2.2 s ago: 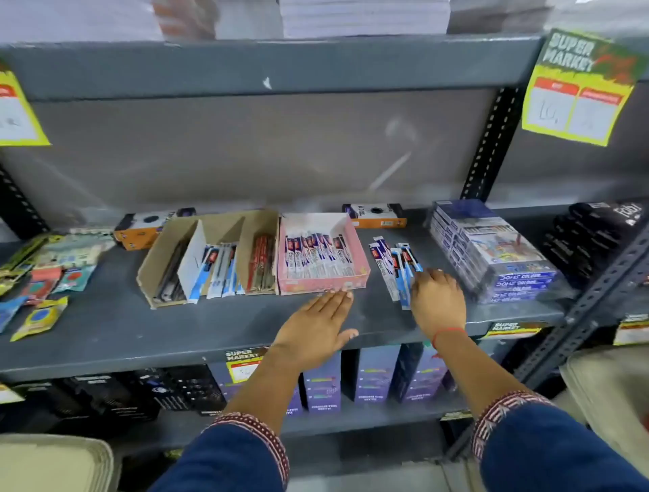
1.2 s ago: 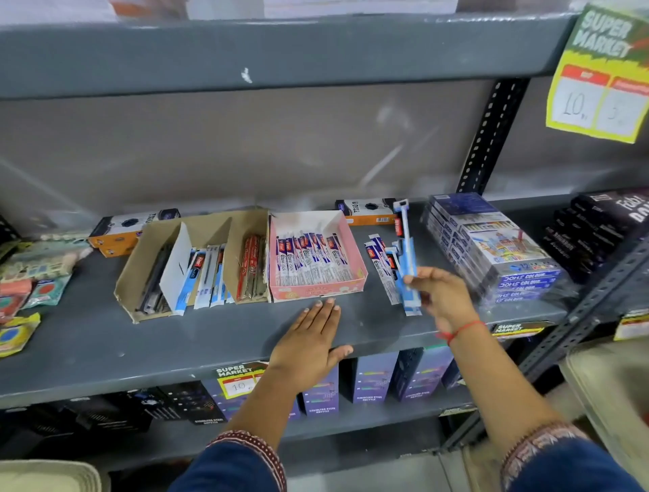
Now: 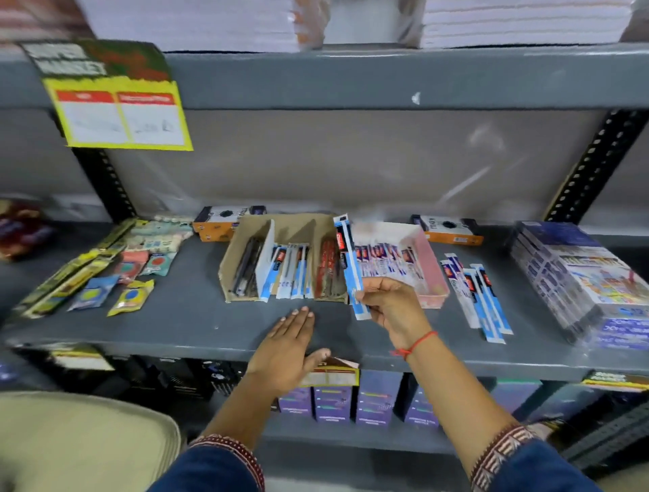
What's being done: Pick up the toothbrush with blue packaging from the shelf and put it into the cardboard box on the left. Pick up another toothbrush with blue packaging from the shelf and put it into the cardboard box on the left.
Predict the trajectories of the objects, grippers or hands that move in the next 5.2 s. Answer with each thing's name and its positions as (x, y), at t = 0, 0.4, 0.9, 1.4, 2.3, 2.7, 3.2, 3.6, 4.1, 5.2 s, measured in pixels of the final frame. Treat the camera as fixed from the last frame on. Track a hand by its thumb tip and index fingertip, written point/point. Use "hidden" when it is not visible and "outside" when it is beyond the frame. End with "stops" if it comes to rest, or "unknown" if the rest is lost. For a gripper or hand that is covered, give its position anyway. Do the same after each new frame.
toothbrush in blue packaging: (351, 267) (283, 268) (273, 268) stops
toothbrush in blue packaging: (492, 298) (492, 298) (492, 298) (492, 298) (487, 290) (485, 301) (444, 269) (423, 264) (368, 271) (287, 256)
left hand: (328, 347)/(311, 307) (289, 328)/(273, 303) (283, 335)/(275, 323) (285, 328)/(273, 302) (402, 343)/(393, 307) (403, 343)/(393, 306) (392, 345)/(375, 304) (360, 335)/(342, 301) (334, 336)/(317, 303) (261, 343)/(249, 324)
right hand: (352, 298)/(354, 287) (292, 289)/(275, 287) (276, 277)/(273, 281) (302, 271)/(289, 268) (489, 312)/(496, 310) (485, 312)/(493, 316) (441, 294)/(446, 286) (421, 295)/(423, 285) (371, 295)/(375, 277) (285, 271)/(281, 281)

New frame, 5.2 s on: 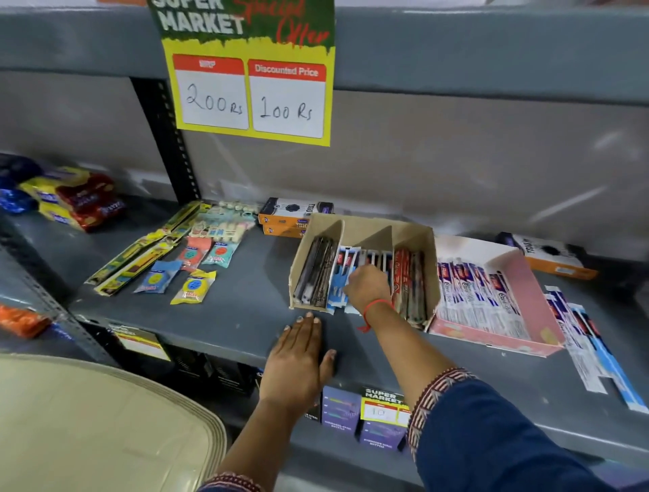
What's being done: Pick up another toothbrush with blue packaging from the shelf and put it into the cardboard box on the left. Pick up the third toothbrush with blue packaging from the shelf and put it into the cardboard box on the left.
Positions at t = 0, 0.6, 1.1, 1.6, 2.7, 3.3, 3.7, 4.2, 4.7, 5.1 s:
toothbrush in blue packaging: (362, 266) (383, 282) stops
toothbrush in blue packaging: (608, 357) (608, 357) (608, 357) (617, 349) (607, 334) (447, 303) (360, 290) (349, 274) (349, 280) (349, 280)
left hand: (327, 362)/(313, 337) (388, 362)/(363, 326) (487, 390)/(463, 338) (491, 396)/(465, 340) (509, 415)/(467, 338) (411, 377)/(391, 331) (324, 351)/(306, 315) (321, 339)/(303, 303) (319, 338)/(302, 304) (380, 363)/(354, 324)
right hand: (357, 283)/(354, 294) (439, 287)/(417, 269) (624, 366)/(606, 348) (626, 373)/(622, 376) (572, 364)/(591, 350) (443, 335)/(444, 305) (367, 313)/(368, 290) (362, 288)/(363, 277) (366, 290)/(356, 285) (467, 300)/(454, 290)

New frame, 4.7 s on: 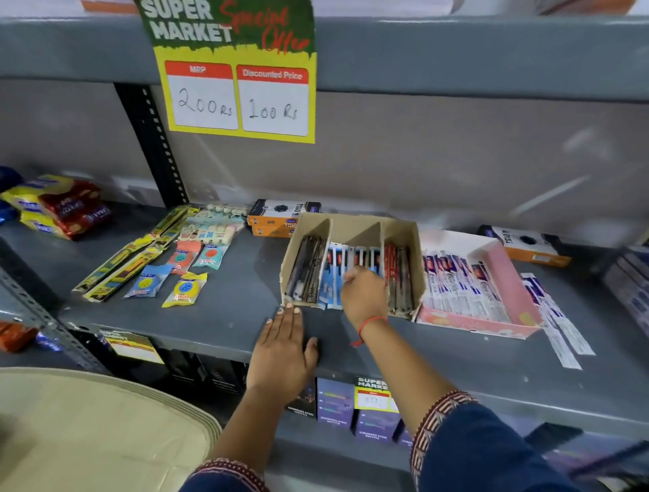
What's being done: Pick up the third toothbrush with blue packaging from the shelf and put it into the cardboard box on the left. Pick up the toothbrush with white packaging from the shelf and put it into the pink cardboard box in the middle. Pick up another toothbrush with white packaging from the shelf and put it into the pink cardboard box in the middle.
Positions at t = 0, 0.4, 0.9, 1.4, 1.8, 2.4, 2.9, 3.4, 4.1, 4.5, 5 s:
toothbrush in white packaging: (551, 324) (551, 324) (551, 324) (545, 317) (562, 319) (566, 293) (488, 261) (469, 273) (474, 286) stops
left hand: (312, 333)/(294, 301) (372, 353)/(345, 318) (474, 372)/(446, 325) (478, 375)/(454, 325) (478, 375)/(453, 326) (479, 374)/(454, 325) (437, 358)/(424, 319) (433, 377)/(420, 350) (469, 375)/(452, 330) (513, 397)/(485, 336) (515, 399)/(486, 337)
right hand: (356, 284)/(346, 280) (451, 288)/(440, 280) (575, 326)/(566, 319) (554, 335)/(557, 330) (546, 333)/(563, 333) (543, 322)/(560, 322) (485, 290)/(489, 279) (465, 286)/(463, 285) (594, 344)/(596, 335) (575, 335)/(578, 339) (556, 335)/(556, 332)

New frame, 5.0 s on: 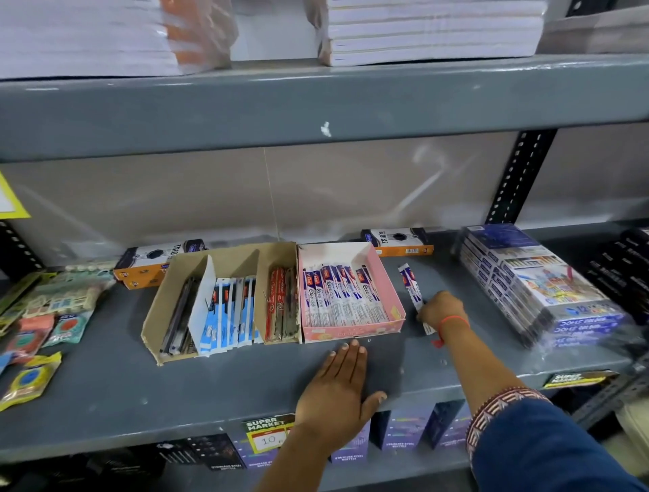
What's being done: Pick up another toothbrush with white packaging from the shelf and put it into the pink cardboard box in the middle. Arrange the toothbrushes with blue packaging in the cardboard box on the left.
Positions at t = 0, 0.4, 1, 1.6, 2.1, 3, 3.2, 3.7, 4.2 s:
toothbrush in white packaging: (417, 297) (435, 290) (438, 323) (419, 317) (367, 288) (360, 283) (360, 286) (360, 293) (360, 293)
left hand: (384, 396)/(364, 340) (382, 387)/(363, 338) (378, 391)/(361, 343) (369, 393)/(358, 345) (300, 399)/(275, 347) (300, 397)/(277, 349) (273, 398)/(255, 352) (215, 405)/(200, 358) (218, 398)/(197, 355)
right hand: (425, 319)/(427, 315) (414, 322)/(428, 319) (428, 349)/(430, 350) (415, 345)/(412, 344) (370, 290)/(366, 286) (369, 300)/(359, 284) (345, 296)/(339, 276) (243, 351)/(243, 337) (234, 349)/(236, 332)

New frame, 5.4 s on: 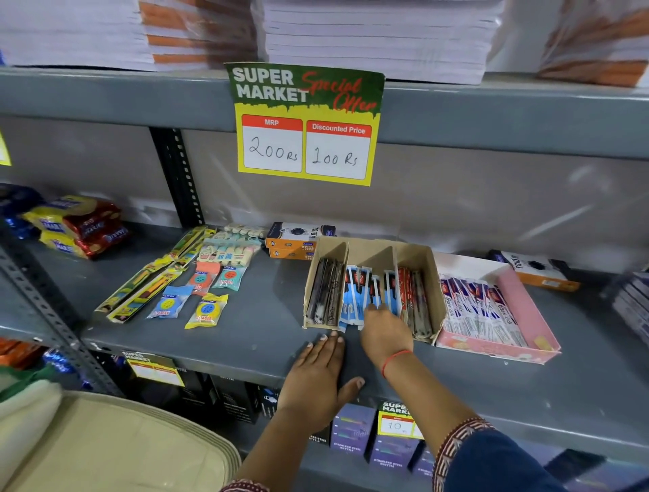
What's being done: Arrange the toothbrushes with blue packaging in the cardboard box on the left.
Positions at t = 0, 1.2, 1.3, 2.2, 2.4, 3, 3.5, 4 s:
right hand: (379, 325)/(373, 312) (386, 320)/(381, 300) (388, 320)/(384, 298) (352, 327)/(351, 325) (370, 334)/(367, 334) (376, 340)/(372, 331) (351, 332)/(372, 308) (367, 342)/(368, 341)

